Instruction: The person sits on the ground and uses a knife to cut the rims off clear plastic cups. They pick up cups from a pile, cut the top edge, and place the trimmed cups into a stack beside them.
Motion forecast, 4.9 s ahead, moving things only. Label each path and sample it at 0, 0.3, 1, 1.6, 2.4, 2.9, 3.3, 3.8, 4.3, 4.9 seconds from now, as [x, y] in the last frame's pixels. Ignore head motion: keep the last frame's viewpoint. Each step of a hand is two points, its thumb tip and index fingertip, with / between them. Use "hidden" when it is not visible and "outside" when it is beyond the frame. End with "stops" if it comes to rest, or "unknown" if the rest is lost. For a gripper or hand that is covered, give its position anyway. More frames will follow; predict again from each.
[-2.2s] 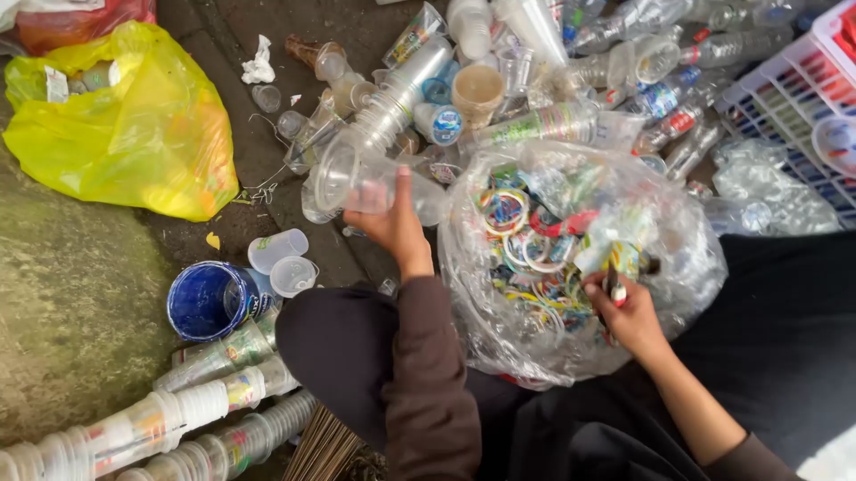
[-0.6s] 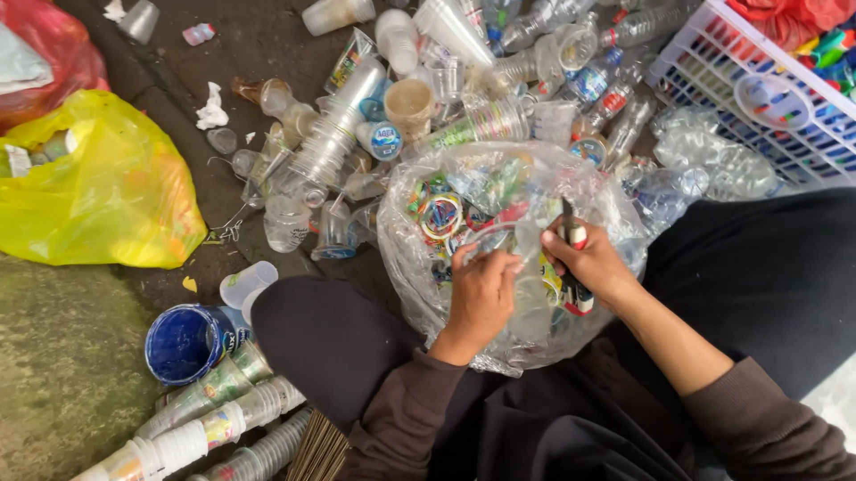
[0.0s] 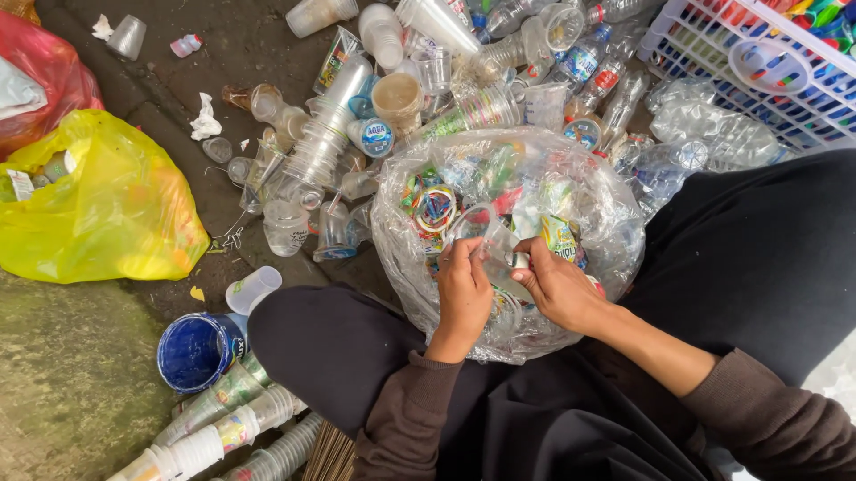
clear plastic cup: [494, 254] [495, 272] [483, 261] [481, 259] [486, 264] [490, 261] [488, 261] [486, 255] [489, 264] [484, 252]
red and white utility knife: [551, 271] [550, 274] [540, 271] [540, 276] [551, 280] [561, 285] [546, 277] [566, 280] [563, 287] [568, 275]
left hand: [480, 253]/[483, 246] [483, 251]/[487, 246] [481, 247]/[480, 263] [476, 257]/[453, 238] [480, 255]/[477, 258] [489, 259]/[478, 253] [488, 260]/[471, 249] [502, 272]/[494, 262] [491, 262]/[485, 257] [501, 270]/[498, 276]
right hand: [515, 271]/[518, 253] [519, 266]/[519, 255] [514, 269]/[516, 268] [503, 275]/[514, 256] [510, 274]/[519, 262] [515, 272]/[526, 266] [515, 272]/[523, 269] [520, 258]/[531, 255] [522, 276]/[529, 271] [523, 254]/[535, 253]

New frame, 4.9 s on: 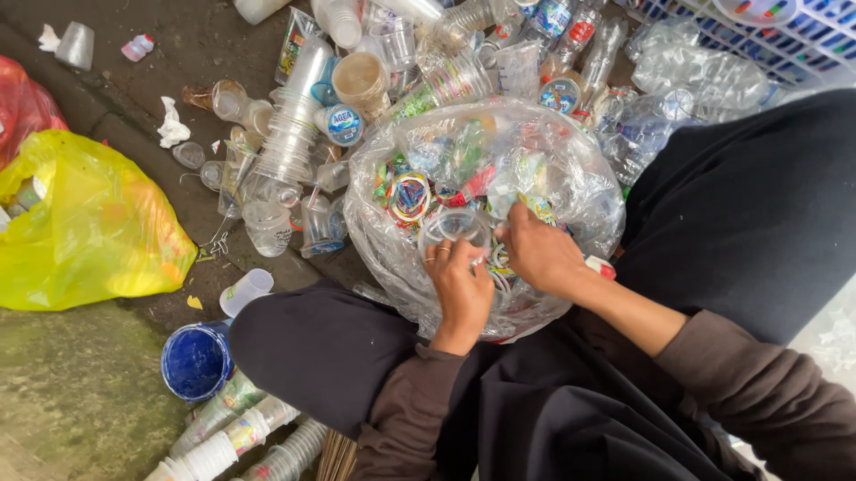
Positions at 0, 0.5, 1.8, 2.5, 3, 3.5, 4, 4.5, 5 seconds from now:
clear plastic cup: [463, 238] [456, 234] [462, 244] [468, 243] [474, 248] [470, 245] [470, 234] [471, 243] [483, 256]
red and white utility knife: [554, 250] [522, 250] [532, 257] [519, 249] [515, 238] [531, 256] [521, 229] [551, 240] [562, 254]
left hand: [483, 254]/[480, 261] [477, 249]/[470, 255] [469, 247]/[470, 244] [469, 239]/[463, 244] [478, 243]/[464, 232] [461, 242]/[467, 236] [474, 245]/[477, 238] [483, 260]/[489, 247] [478, 254]/[480, 239]
right hand: [504, 233]/[518, 231] [505, 248]/[483, 225] [485, 247]/[492, 238] [490, 244]/[476, 216] [488, 227]/[467, 213] [491, 253]/[484, 224] [491, 225]/[481, 215] [500, 235]/[500, 222] [513, 252]/[510, 238]

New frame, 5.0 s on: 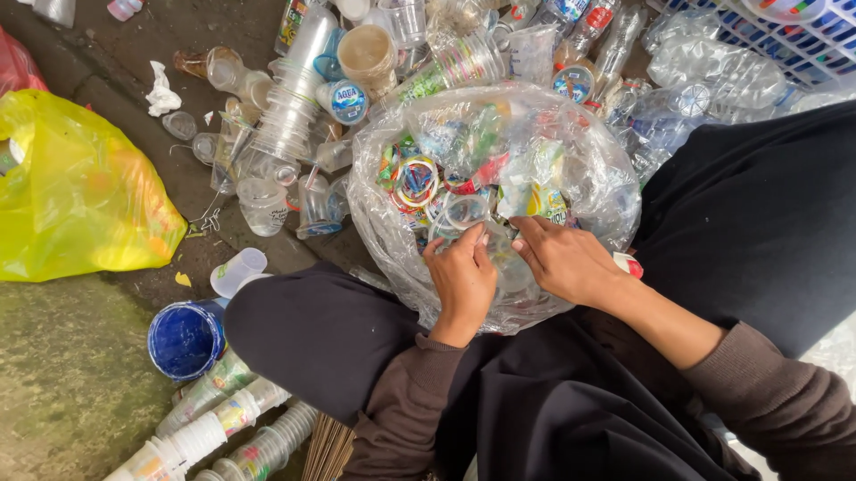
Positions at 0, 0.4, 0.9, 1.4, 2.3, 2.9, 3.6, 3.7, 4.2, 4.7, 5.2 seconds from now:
clear plastic cup: [490, 243] [483, 238] [478, 230] [476, 232] [474, 227] [479, 230] stops
red and white utility knife: [572, 246] [563, 247] [548, 234] [571, 237] [548, 238] [540, 230] [546, 244] [546, 244] [535, 226] [562, 244] [560, 242]
left hand: [485, 241]/[488, 226] [479, 241]/[483, 229] [486, 241]/[488, 228] [494, 249]/[501, 238] [490, 247]/[490, 242] [505, 238]/[495, 250] [481, 232]/[483, 219] [485, 235]/[490, 224] [494, 242]/[491, 226] [486, 237]/[483, 232] [486, 238]/[482, 234]
right hand: [522, 241]/[519, 226] [509, 243]/[508, 227] [515, 220]/[509, 216] [519, 222]/[519, 216] [520, 223]/[521, 233] [519, 221]/[494, 199] [507, 240]/[490, 208] [505, 237]/[489, 207] [503, 214]/[483, 196] [514, 245]/[502, 212] [506, 242]/[494, 210]

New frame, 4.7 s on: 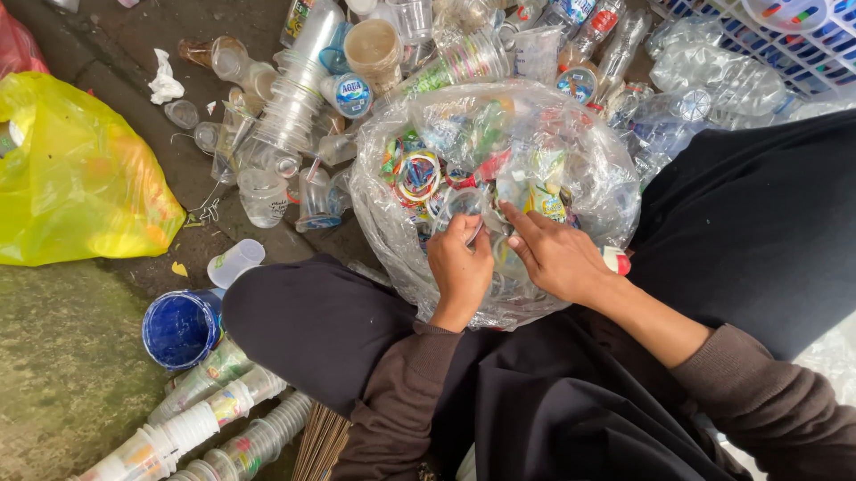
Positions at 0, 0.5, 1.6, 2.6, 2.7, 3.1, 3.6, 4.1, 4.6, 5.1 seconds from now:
clear plastic cup: [483, 230] [483, 228] [481, 233] [485, 240] [483, 240] [481, 238] [485, 228] [484, 235] [492, 245] [494, 239]
red and white utility knife: [562, 239] [560, 237] [566, 234] [554, 244] [552, 248] [555, 245] [546, 226] [559, 243] [558, 229] [553, 229]
left hand: [486, 231]/[483, 226] [486, 232]/[482, 228] [487, 238]/[481, 238] [483, 243]/[479, 237] [478, 241]/[480, 238] [484, 242]/[486, 245] [487, 240]/[483, 237] [484, 236]/[481, 238] [481, 237]/[484, 226] [492, 232]/[491, 222]
right hand: [514, 239]/[502, 207] [506, 236]/[495, 204] [517, 221]/[494, 205] [511, 240]/[501, 214] [509, 249]/[505, 225] [508, 239]/[503, 220] [506, 215]/[504, 215] [513, 238]/[492, 214] [511, 217]/[489, 199] [518, 218]/[505, 196]

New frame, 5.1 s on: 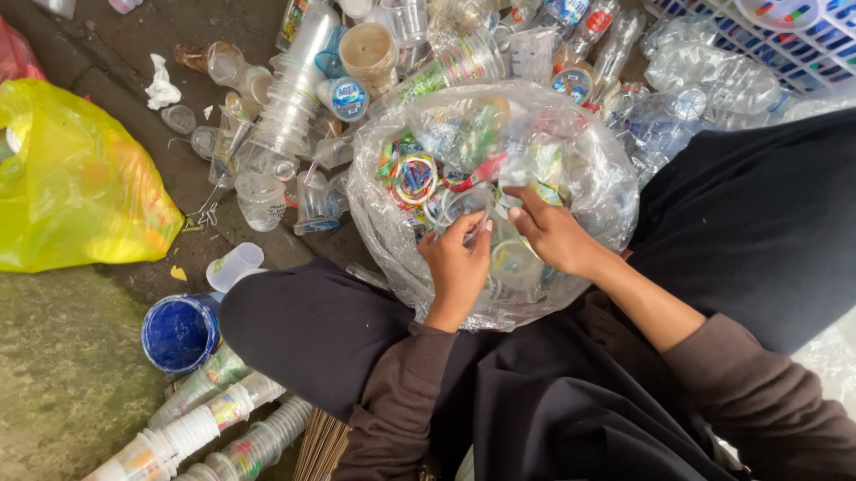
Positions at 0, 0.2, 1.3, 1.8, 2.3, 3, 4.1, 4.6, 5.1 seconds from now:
red and white utility knife: [551, 224] [553, 242] [566, 228] [548, 238] [534, 223] [566, 225] [544, 234] [535, 229] [550, 232]
left hand: [490, 229]/[488, 219] [475, 226]/[477, 227] [486, 240]/[490, 241] [473, 224]/[470, 227] [485, 231]/[478, 238] [492, 233]/[485, 239] [479, 234]/[482, 228] [481, 232]/[491, 229] [487, 242]/[495, 232]
right hand: [515, 213]/[503, 192] [512, 240]/[504, 210] [510, 210]/[515, 182] [502, 232]/[506, 217] [494, 211]/[498, 199] [513, 217]/[492, 204] [506, 230]/[491, 197] [499, 221]/[492, 196] [502, 219]/[485, 196]

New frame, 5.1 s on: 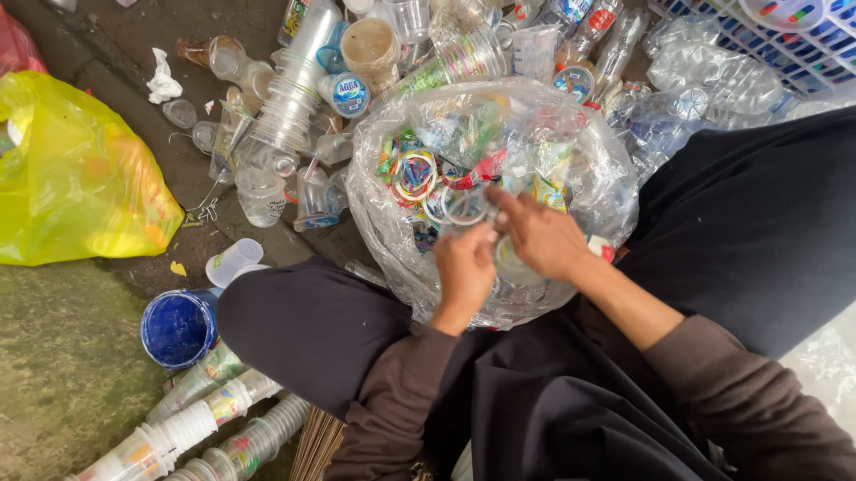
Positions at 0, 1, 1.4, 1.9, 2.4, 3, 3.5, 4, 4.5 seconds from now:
clear plastic cup: [486, 220] [484, 220] [491, 228] [488, 232] [490, 235] [489, 238] [481, 230] stops
red and white utility knife: [554, 228] [560, 233] [557, 227] [569, 234] [580, 229] [576, 231] [560, 240] [550, 227] [561, 239]
left hand: [490, 238]/[499, 227] [489, 231]/[484, 222] [494, 232]/[490, 229] [493, 234]/[490, 232] [497, 240]/[494, 234] [495, 240]/[491, 235] [487, 230]/[474, 237] [504, 233]/[488, 245] [483, 228]/[484, 231]
right hand: [506, 214]/[490, 191] [511, 236]/[519, 220] [513, 212]/[525, 206] [521, 235]/[499, 211] [525, 226]/[504, 216] [523, 234]/[502, 226] [508, 244]/[496, 208] [512, 211]/[485, 189] [510, 238]/[517, 220]

